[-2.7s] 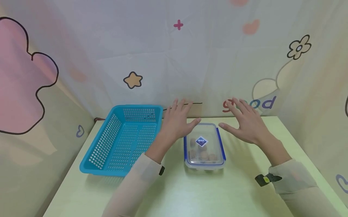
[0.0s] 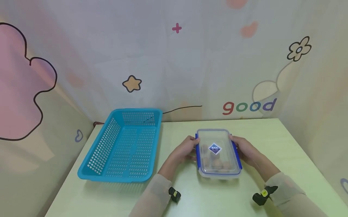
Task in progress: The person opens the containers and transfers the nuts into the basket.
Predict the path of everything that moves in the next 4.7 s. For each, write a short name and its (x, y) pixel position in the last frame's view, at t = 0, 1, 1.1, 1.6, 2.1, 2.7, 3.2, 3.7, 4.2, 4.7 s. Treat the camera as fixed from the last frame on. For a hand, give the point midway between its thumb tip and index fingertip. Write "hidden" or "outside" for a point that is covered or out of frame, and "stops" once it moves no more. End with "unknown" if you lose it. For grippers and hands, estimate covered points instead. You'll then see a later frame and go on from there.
left hand: (199, 138) (199, 138) (199, 139) (200, 137) (197, 137) (194, 132) (199, 141) (199, 141) (197, 139) (199, 133)
right hand: (225, 135) (229, 134) (227, 135) (225, 140) (224, 140) (225, 139) (229, 142) (230, 146) (228, 144) (230, 140)

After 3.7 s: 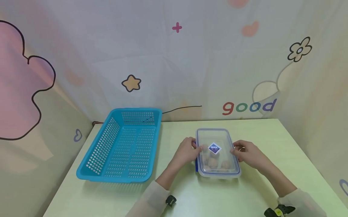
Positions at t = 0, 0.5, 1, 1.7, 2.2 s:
clear plastic lid with blue seal: (217, 151) (215, 149) (216, 144) (228, 122) (242, 113)
left hand: (199, 141) (197, 140) (198, 133) (208, 114) (215, 109)
right hand: (229, 146) (227, 145) (230, 140) (244, 122) (254, 117)

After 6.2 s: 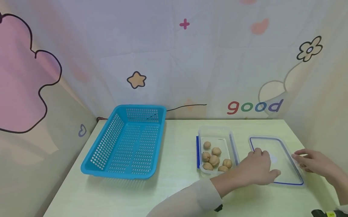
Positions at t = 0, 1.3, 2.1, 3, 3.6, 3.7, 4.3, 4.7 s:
small walnut: (207, 145) (207, 145) (207, 145) (207, 145) (209, 145) (209, 145) (209, 145) (214, 136)
left hand: (266, 158) (199, 133) (200, 135) (209, 138) (209, 141) (209, 141) (210, 140) (214, 133)
right hand: (288, 150) (229, 140) (230, 140) stops

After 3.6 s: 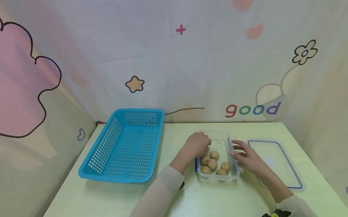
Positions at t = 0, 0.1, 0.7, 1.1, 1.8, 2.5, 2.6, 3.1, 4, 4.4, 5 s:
small walnut: (207, 148) (207, 148) (207, 148) (211, 140) (179, 138) (142, 131) (142, 131) (145, 131) (144, 136) (152, 145) (152, 145)
left hand: (207, 144) (207, 144) (209, 143) (212, 136) (182, 135) (147, 127) (147, 127) (148, 127) (147, 132) (147, 132) (184, 135)

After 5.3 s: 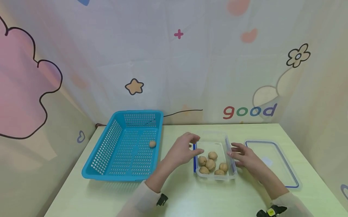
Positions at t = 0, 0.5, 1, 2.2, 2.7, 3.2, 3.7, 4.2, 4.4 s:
round walnut: (213, 156) (213, 156) (213, 156) (213, 156) (215, 152) (218, 155) (197, 144) (161, 131) (150, 131)
left hand: (201, 142) (214, 144) (215, 146) (213, 153) (216, 149) (219, 153) (199, 144) (166, 131) (156, 130)
right hand: (227, 145) (225, 137) stops

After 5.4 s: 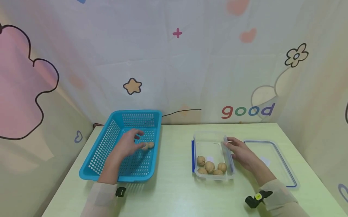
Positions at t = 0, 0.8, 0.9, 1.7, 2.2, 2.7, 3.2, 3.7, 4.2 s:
walnut with dark spots: (201, 161) (201, 161) (201, 161) (201, 161) (201, 161) (202, 159) (207, 152) (194, 151) (167, 143)
left hand: (149, 136) (184, 138) (189, 139) (205, 150) (204, 154) (200, 154) (209, 150) (196, 149) (172, 142)

